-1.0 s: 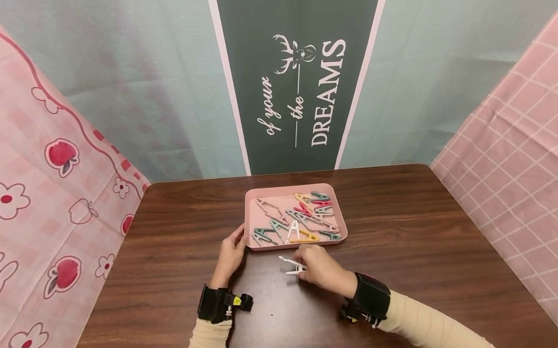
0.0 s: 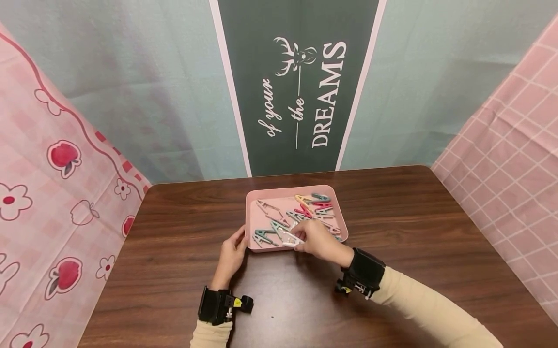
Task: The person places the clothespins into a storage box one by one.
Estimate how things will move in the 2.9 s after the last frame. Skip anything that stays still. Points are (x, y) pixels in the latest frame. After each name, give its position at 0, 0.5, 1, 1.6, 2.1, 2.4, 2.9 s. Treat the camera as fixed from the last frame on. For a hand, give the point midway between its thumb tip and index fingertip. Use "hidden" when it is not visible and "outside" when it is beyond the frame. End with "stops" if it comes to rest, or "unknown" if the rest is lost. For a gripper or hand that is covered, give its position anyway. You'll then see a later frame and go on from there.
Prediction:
white clothespin: (294, 240) (290, 221) (287, 211) (289, 201) (286, 200) (285, 199) hidden
right hand: (299, 244) (297, 226) (295, 215) (297, 205) stops

